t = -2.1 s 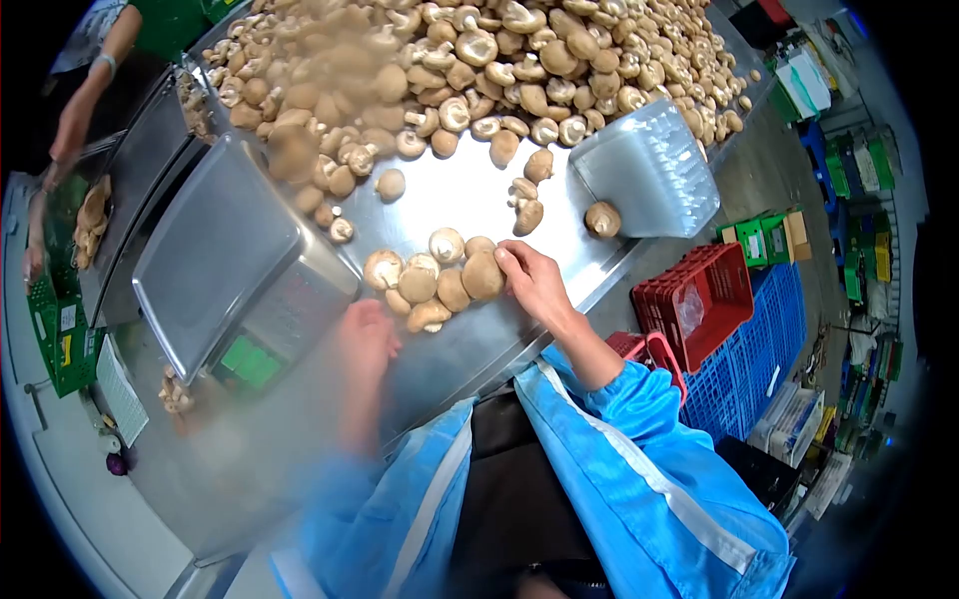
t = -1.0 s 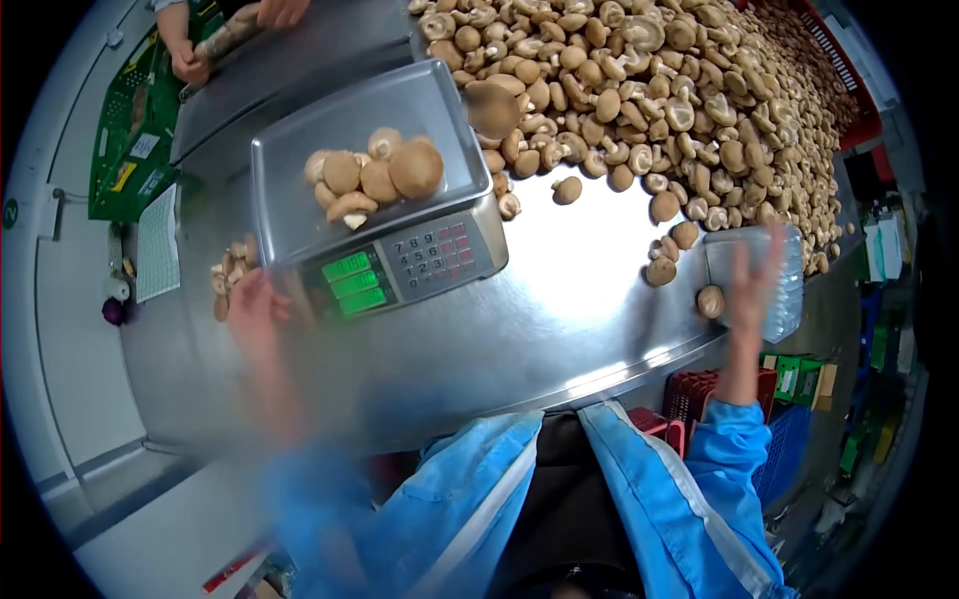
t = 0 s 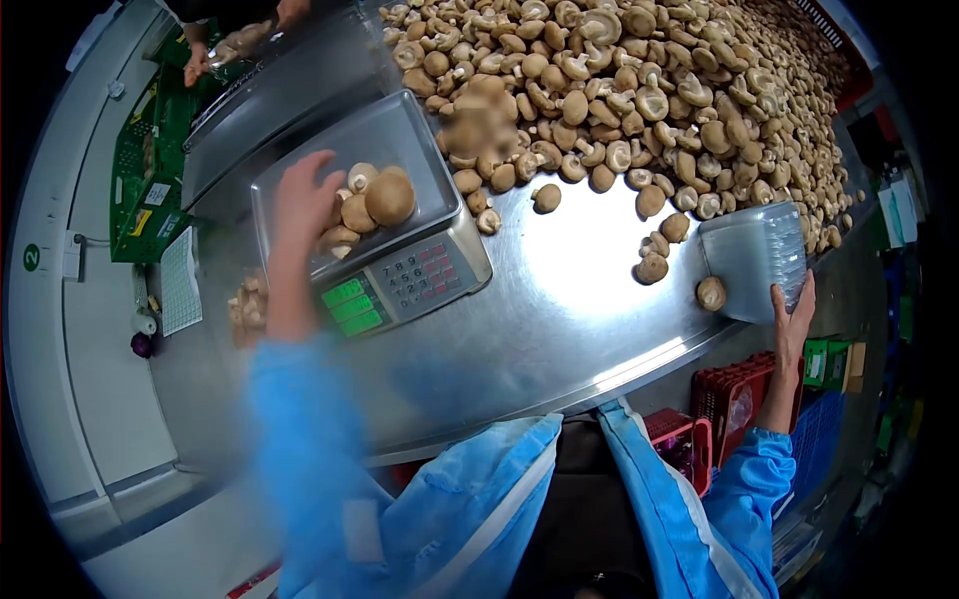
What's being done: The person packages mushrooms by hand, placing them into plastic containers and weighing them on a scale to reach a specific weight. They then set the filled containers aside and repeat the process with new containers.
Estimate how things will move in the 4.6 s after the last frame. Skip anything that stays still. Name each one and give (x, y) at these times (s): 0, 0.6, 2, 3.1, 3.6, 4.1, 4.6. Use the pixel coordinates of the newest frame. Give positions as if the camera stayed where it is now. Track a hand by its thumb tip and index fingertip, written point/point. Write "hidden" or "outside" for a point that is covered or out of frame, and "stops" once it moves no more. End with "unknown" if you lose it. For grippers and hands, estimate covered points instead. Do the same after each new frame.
clear plastic mushroom tray: hidden hidden hidden (654, 330) (645, 199) (634, 191) (606, 209)
small shiitake mushroom: (361, 177) (317, 141) (563, 218) (563, 218) (563, 218) hidden hidden
left hand: (331, 178)/(325, 154) (303, 147)/(297, 138) (627, 297)/(636, 262) (612, 330)/(609, 329) (606, 197)/(600, 189) (590, 193)/(596, 190) (551, 223)/(551, 209)
right hand: (777, 286)/(810, 271) (777, 282)/(809, 270) (770, 310)/(811, 278) (701, 342)/(685, 331) (675, 218)/(672, 203) (678, 216)/(678, 200) (656, 238)/(657, 213)

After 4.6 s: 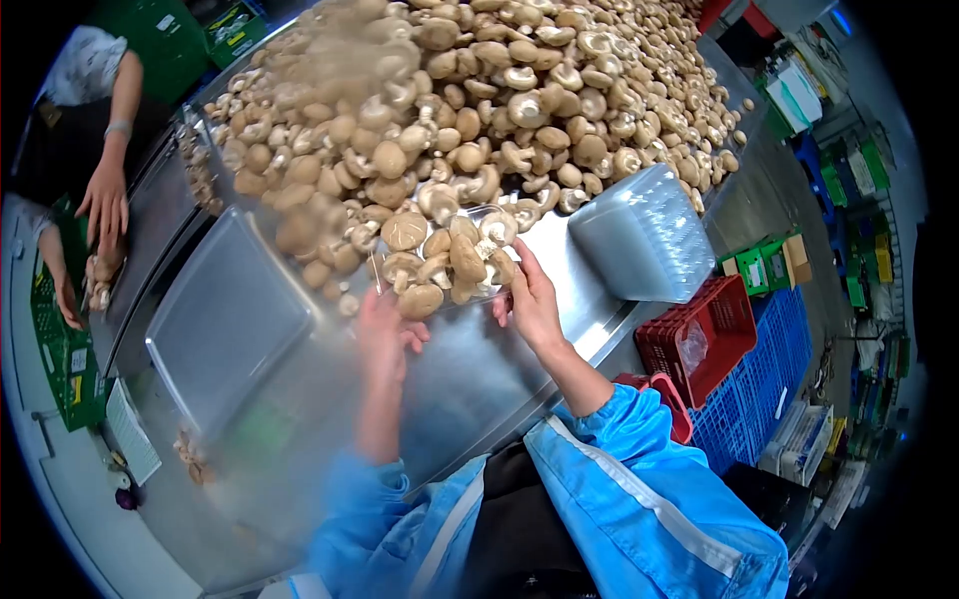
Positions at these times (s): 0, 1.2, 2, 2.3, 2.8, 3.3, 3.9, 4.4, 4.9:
clear plastic mushroom tray: (445, 262) (240, 326) stops
handful of shiitake mushrooms: hidden hidden hidden (301, 280) (314, 224) (371, 242) (411, 288) (411, 288) (416, 268)
left hand: (396, 298)/(394, 280) (167, 362)/(163, 331) (217, 355)/(186, 335) (323, 441)/(287, 408) (324, 209)/(281, 207) (384, 221)/(328, 225) (363, 227)/(312, 219) (428, 338)/(381, 303) (441, 314)/(410, 289)
right hand: (510, 269)/(506, 238) (268, 315)/(253, 269) (297, 333)/(282, 273) (620, 258)/(641, 215) (665, 246)/(695, 217) (662, 247)/(694, 216) (664, 247)/(695, 215) (660, 267)/(698, 219) (663, 273)/(708, 220)

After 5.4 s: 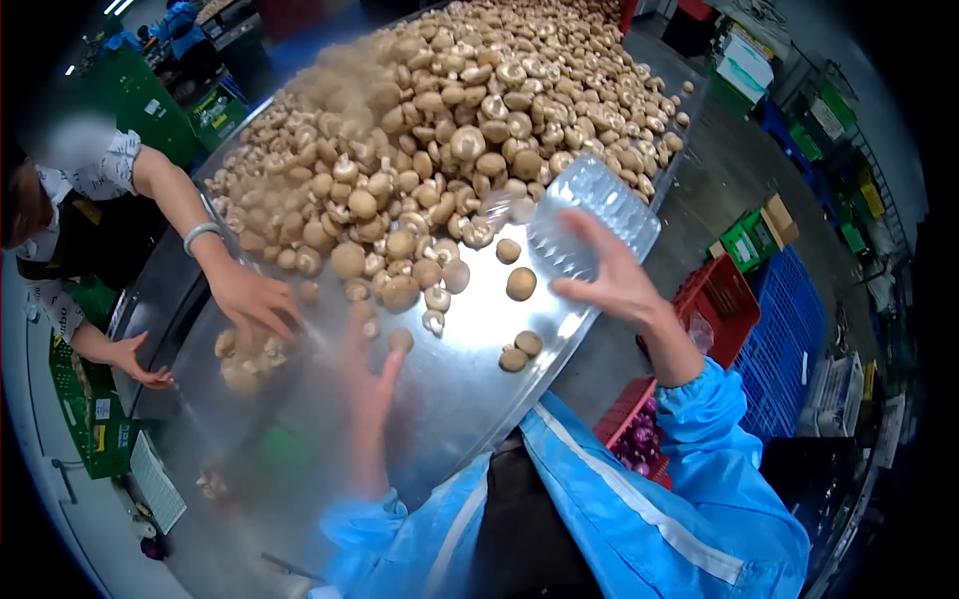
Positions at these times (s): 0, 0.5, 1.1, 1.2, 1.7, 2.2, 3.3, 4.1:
clear plastic mushroom tray: (527, 228) (432, 397) (400, 253) (401, 254) (408, 299) (288, 341) (244, 370) (254, 353)
left hand: (398, 352)/(365, 314) (398, 412)/(404, 412) (374, 284)/(371, 266) (376, 283)/(371, 268) (382, 331)/(374, 314) (272, 389)/(264, 371) (265, 391)/(210, 344) (253, 383)/(206, 348)
right hand: (557, 287)/(561, 223) (483, 376)/(473, 384) (445, 252)/(436, 253) (446, 251)/(438, 251) (463, 293)/(455, 282) (332, 321)/(329, 307) (237, 372)/(213, 348) (270, 320)/(265, 289)

